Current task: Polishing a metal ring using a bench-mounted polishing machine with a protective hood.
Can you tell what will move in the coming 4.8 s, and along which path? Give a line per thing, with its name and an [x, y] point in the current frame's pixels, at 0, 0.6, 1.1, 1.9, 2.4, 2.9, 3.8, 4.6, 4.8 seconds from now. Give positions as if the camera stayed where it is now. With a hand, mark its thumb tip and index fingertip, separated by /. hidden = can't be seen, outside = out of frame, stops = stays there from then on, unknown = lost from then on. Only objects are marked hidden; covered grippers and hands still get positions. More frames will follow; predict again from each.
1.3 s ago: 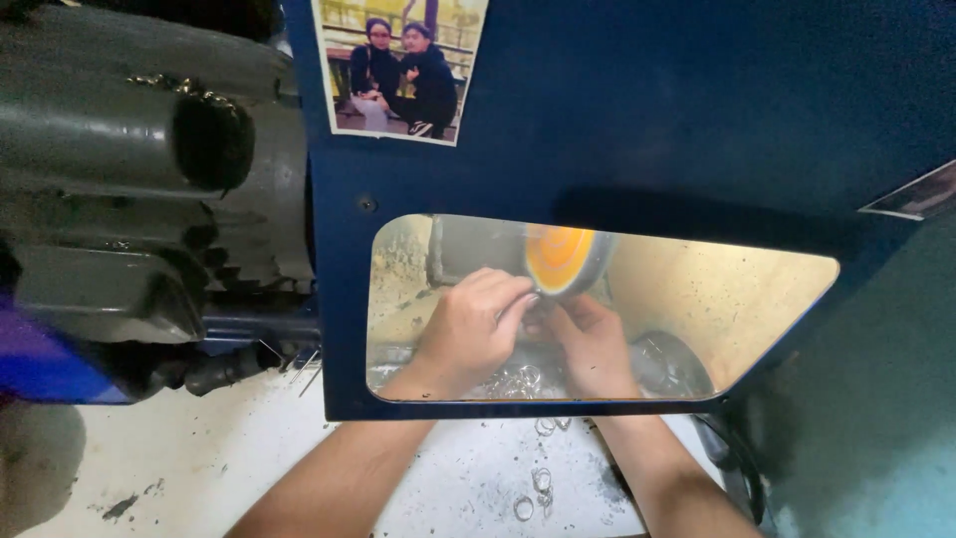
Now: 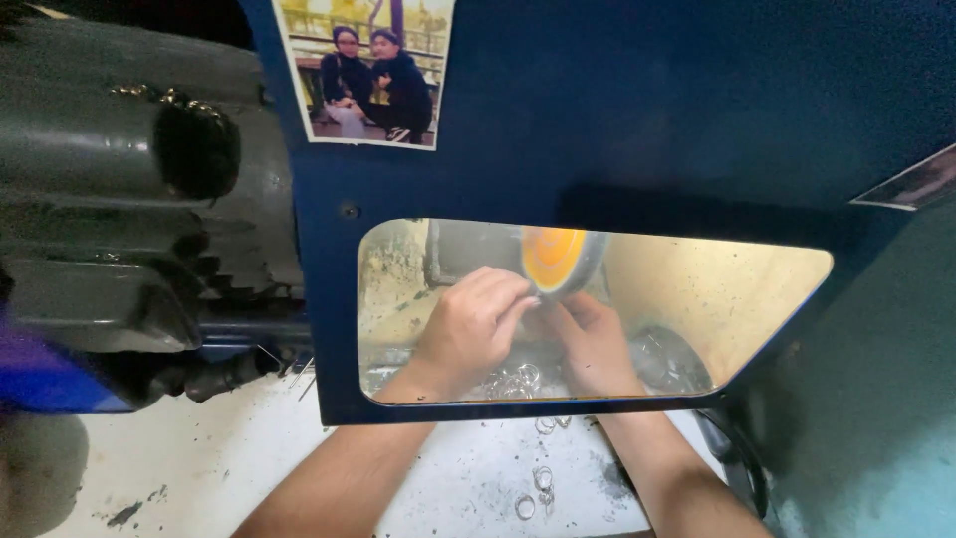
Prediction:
silver metal ring: [535, 297] [535, 296] [540, 296] [550, 326] [550, 326] [509, 294] [480, 308] hidden hidden
left hand: [535, 298]/[535, 295] [535, 292]/[537, 290] [534, 294]/[539, 291] [545, 328]/[544, 326] [540, 329]/[535, 323] [508, 284]/[514, 306] [517, 311]/[519, 312] [536, 353]/[527, 333] [538, 355]/[527, 333]
right hand: [540, 295]/[535, 298] [540, 300]/[542, 299] [544, 306]/[548, 292] [554, 334]/[563, 318] [556, 330]/[554, 320] [552, 370]/[529, 371] [546, 391]/[556, 347] [566, 432]/[570, 406] [552, 426]/[560, 419]

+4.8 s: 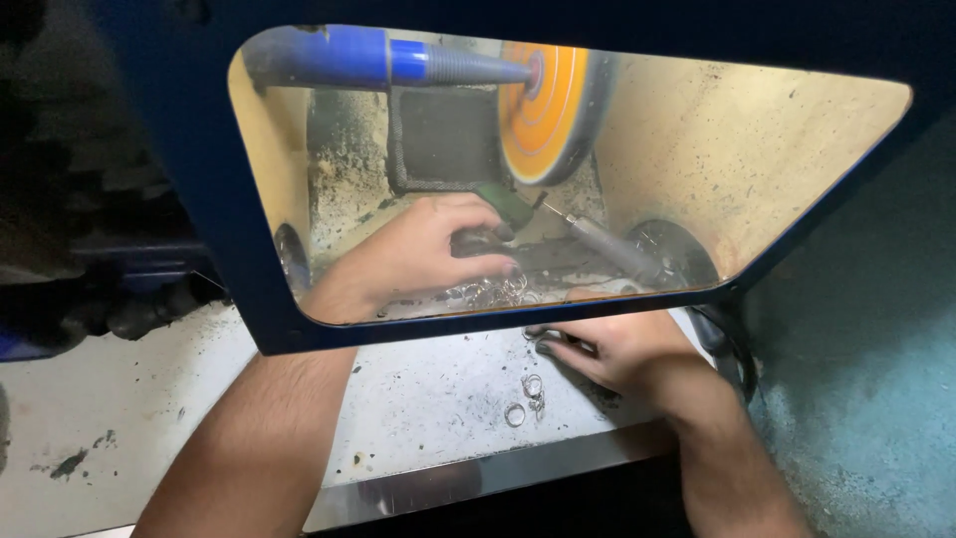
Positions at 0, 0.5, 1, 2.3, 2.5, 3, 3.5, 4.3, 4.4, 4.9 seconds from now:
silver metal ring: [533, 333] hidden hidden [531, 237] [502, 198] [518, 197] [515, 191] [519, 192] stops
left hand: [521, 260]/[507, 238] [518, 258]/[508, 229] [514, 254]/[505, 234] [529, 265]/[519, 221] [501, 207]/[494, 186] [515, 190]/[521, 195] [508, 190]/[510, 198] [518, 193]/[518, 189] [519, 195]/[520, 190] [528, 218]/[522, 198]
right hand: [539, 335]/[547, 328] [552, 325]/[579, 334] [562, 295]/[573, 293] [532, 242]/[533, 223] [491, 204]/[497, 193] [528, 204]/[523, 217] [520, 197]/[519, 209] [524, 201]/[531, 209] [526, 203]/[525, 207] [516, 208]/[516, 228]

